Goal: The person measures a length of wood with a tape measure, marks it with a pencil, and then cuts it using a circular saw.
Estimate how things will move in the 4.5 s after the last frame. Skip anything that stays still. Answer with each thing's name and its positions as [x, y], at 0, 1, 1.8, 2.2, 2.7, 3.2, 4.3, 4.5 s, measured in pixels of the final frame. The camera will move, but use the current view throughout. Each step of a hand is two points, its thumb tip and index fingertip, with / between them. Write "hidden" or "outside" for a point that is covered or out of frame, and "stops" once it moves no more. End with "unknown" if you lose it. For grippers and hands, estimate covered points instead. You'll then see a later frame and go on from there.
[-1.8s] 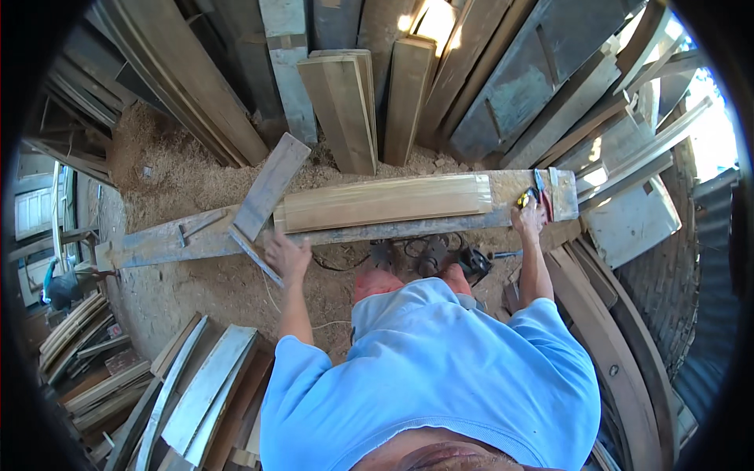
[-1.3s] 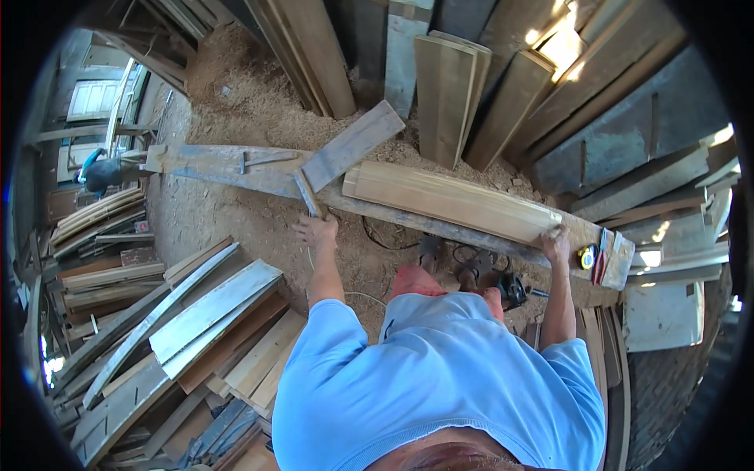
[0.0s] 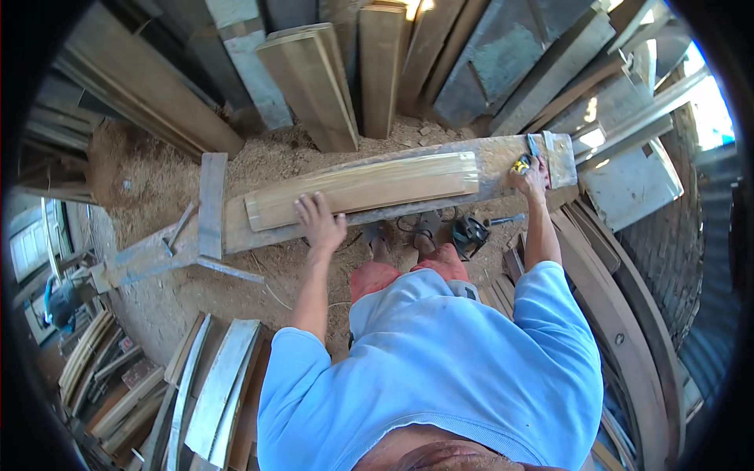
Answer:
yellow and black tape measure: [521, 166] [484, 202] [482, 195] [407, 183] [470, 173] [477, 174] stops
left hand: [339, 216]/[315, 193] [457, 214]/[457, 211] [298, 220]/[293, 222] unknown
right hand: [512, 171]/[533, 154] [476, 204]/[474, 196] [476, 200]/[469, 187] [405, 188]/[402, 175] [466, 181]/[460, 165] [478, 183]/[470, 166] stops

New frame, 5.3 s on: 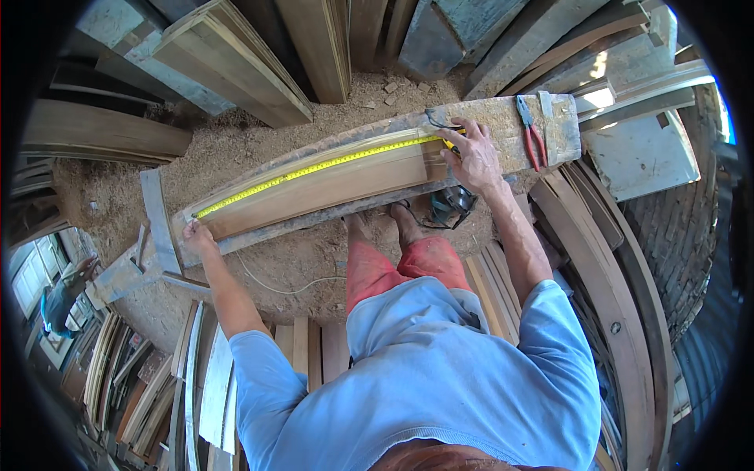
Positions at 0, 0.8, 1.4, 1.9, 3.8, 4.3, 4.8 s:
yellow and black tape measure: [450, 140] [451, 140] [442, 158] [486, 160] [503, 148] [489, 153] [334, 229]
long light wooden plank: [313, 161] [313, 161] [313, 161] [319, 177] [318, 165] stops
left hand: [194, 219]/[192, 220] [194, 218]/[194, 219] [222, 203]/[192, 214] [317, 216]/[323, 155] [321, 201]/[325, 149] [339, 195]/[330, 148] [322, 227]/[325, 222]
right hand: [449, 153]/[440, 131] [447, 154]/[441, 132] [443, 167]/[434, 146] [477, 164]/[480, 148] [496, 149]/[515, 124] [483, 149]/[482, 136] [333, 242]/[319, 203]

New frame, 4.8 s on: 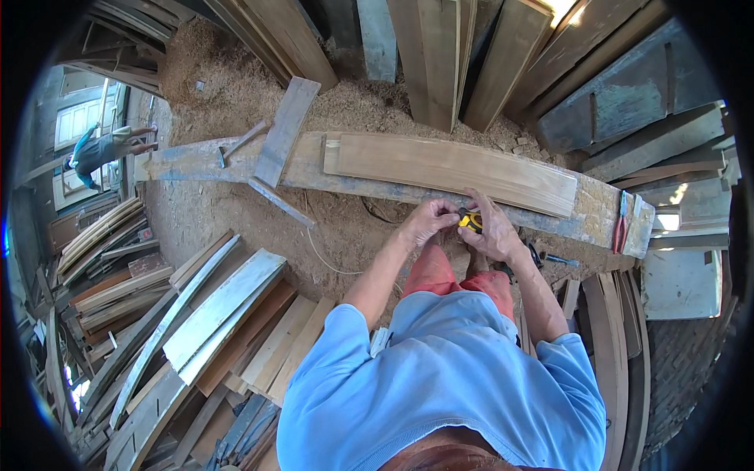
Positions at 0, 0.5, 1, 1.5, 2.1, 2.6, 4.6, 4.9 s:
yellow and black tape measure: [470, 220] [582, 210] [584, 209] [584, 210] [586, 208] [576, 229] [609, 227] [609, 227]
left hand: [457, 214]/[458, 212] [326, 155]/[324, 155] [326, 154]/[324, 156] [324, 153]/[322, 157] [321, 156]/[320, 157] [392, 164]/[366, 139] unknown
right hand: [469, 228]/[474, 193] [574, 215]/[573, 196] [579, 218]/[582, 197] [581, 219]/[583, 198] [583, 217]/[585, 198] [565, 236]/[564, 219] [505, 250]/[507, 246] [503, 263]/[506, 262]

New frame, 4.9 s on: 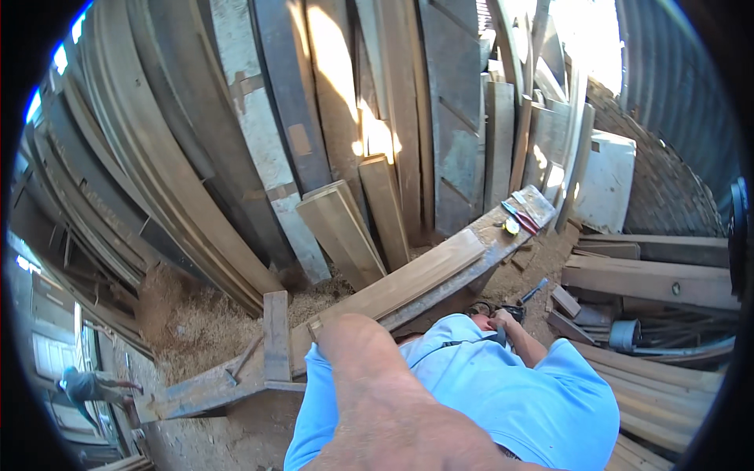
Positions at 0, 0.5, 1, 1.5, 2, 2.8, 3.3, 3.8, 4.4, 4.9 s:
wooden T-square saw guide: [277, 338] [277, 338] [277, 338] [286, 340] [289, 332] [436, 265] [441, 247] [445, 240] stops
left hand: outside/[470, 447] outside/[535, 447] [253, 313]/[270, 251] [303, 365]/[287, 387] [308, 362]/[307, 365] [437, 330]/[435, 309] [444, 316]/[445, 278] [438, 309]/[451, 285] stops
right hand: [494, 325]/[497, 325] [475, 318]/[478, 316] [486, 319]/[486, 317] [499, 309]/[498, 313] [482, 299]/[484, 300] [454, 294]/[450, 298] [459, 289]/[458, 294] [460, 282]/[457, 288] stops

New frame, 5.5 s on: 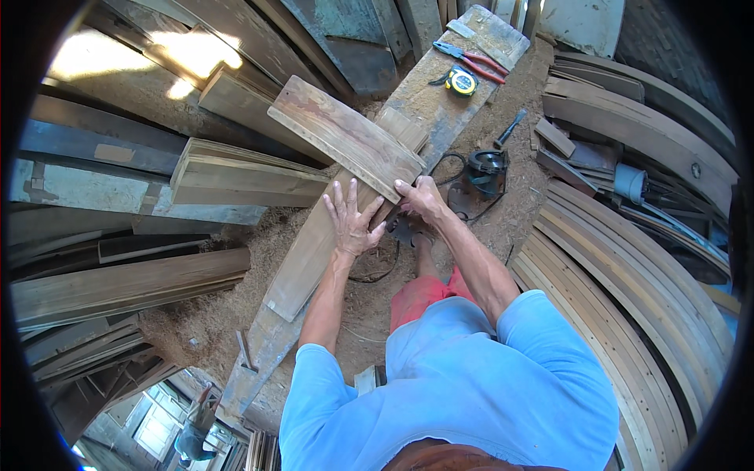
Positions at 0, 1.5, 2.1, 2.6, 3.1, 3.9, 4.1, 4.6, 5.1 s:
teal circular saw: [485, 170] [485, 170] [496, 175] [506, 180] [508, 195] [533, 232] [550, 244] [500, 204] [470, 193]
left hand: [381, 226]/[383, 197] [375, 233]/[357, 189] [374, 245]/[352, 200] [378, 235]/[358, 192] [375, 226]/[356, 183] [378, 221]/[358, 180] [378, 223]/[358, 182] [381, 224]/[361, 182] [382, 225]/[375, 190]
right hand: [394, 184]/[396, 185] [463, 210]/[470, 205] [464, 197]/[465, 188] [495, 192]/[499, 184] [511, 199]/[512, 193] [551, 261]/[545, 229] [590, 278]/[573, 233] [510, 230]/[509, 213] [483, 219]/[480, 201]

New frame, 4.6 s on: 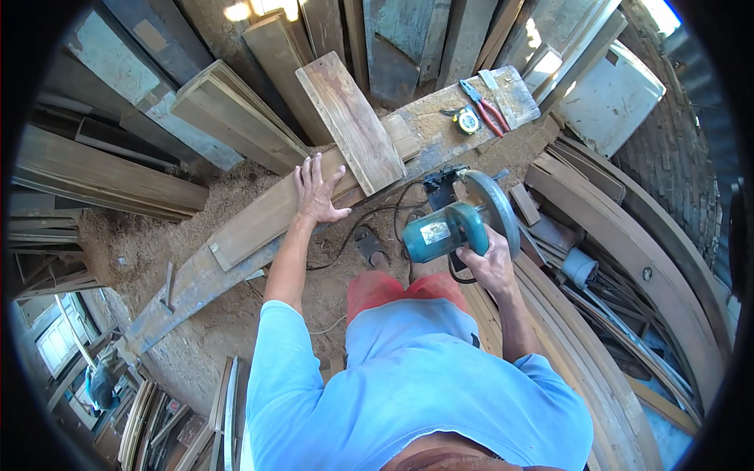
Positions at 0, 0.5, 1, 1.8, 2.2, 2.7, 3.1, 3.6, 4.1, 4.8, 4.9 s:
teal circular saw: [462, 221] [441, 203] [441, 195] [417, 193] [395, 192] [378, 188] [376, 186] [373, 179] [372, 172] [450, 206] [453, 205]
left hand: [344, 213]/[343, 168] [344, 214]/[352, 181] [346, 215]/[358, 190] [347, 215]/[332, 168] stops
right hand: [460, 252]/[464, 238] [441, 234]/[443, 219] [445, 230]/[446, 217] [426, 221]/[428, 205] [408, 217]/[409, 203] [394, 219]/[390, 204] [392, 217]/[387, 201] [385, 209]/[383, 194] [379, 198]/[380, 184] [455, 240]/[455, 227] [457, 239]/[458, 226]

